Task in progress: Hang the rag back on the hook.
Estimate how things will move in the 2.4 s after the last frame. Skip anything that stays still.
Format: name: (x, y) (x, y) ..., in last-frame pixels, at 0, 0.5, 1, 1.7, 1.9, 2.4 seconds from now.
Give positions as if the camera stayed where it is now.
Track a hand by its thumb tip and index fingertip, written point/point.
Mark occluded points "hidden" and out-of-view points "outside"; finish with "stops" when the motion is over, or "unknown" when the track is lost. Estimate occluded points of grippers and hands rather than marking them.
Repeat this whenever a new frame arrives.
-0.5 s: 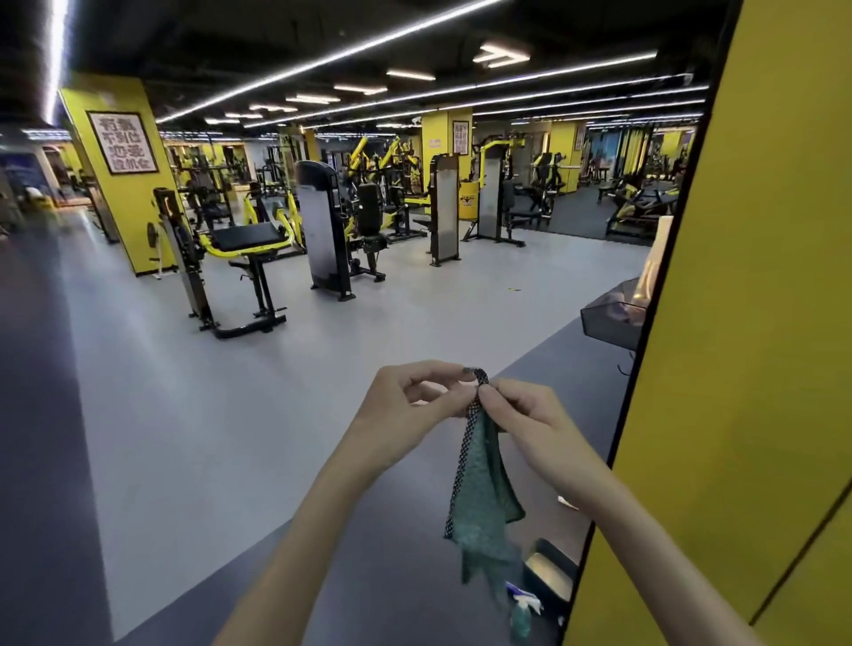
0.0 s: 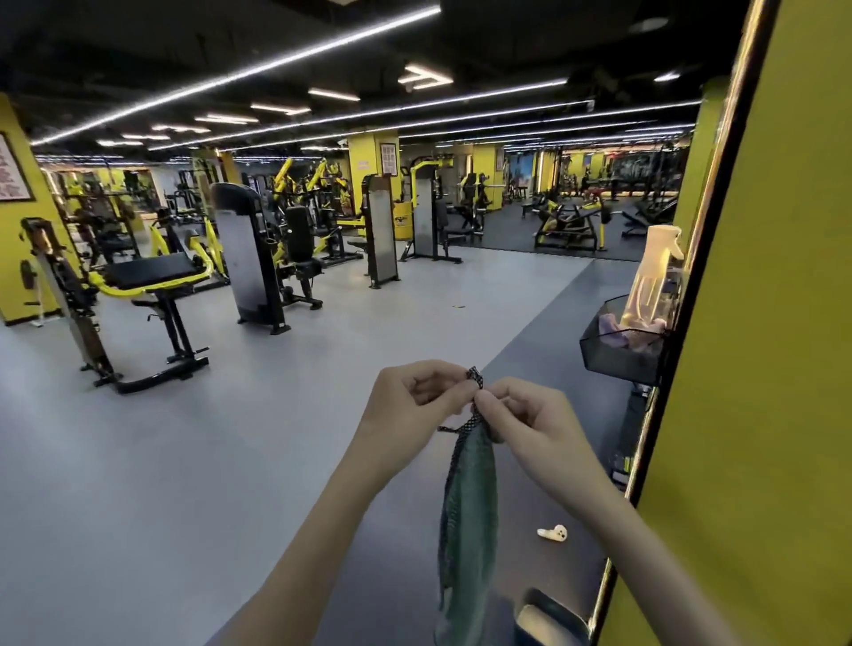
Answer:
green cleaning rag: (467, 519) (448, 497) (516, 481) (562, 433) (577, 438) (581, 446)
left hand: (472, 387)/(473, 386) (487, 426)/(485, 428) (551, 417)/(553, 423) (620, 402)/(613, 407) (635, 406)/(622, 413) (644, 419)/(644, 431)
right hand: (476, 391)/(469, 414) (484, 429)/(480, 433) (551, 416)/(546, 419) (622, 406)/(613, 407) (636, 414)/(624, 413) (641, 425)/(629, 421)

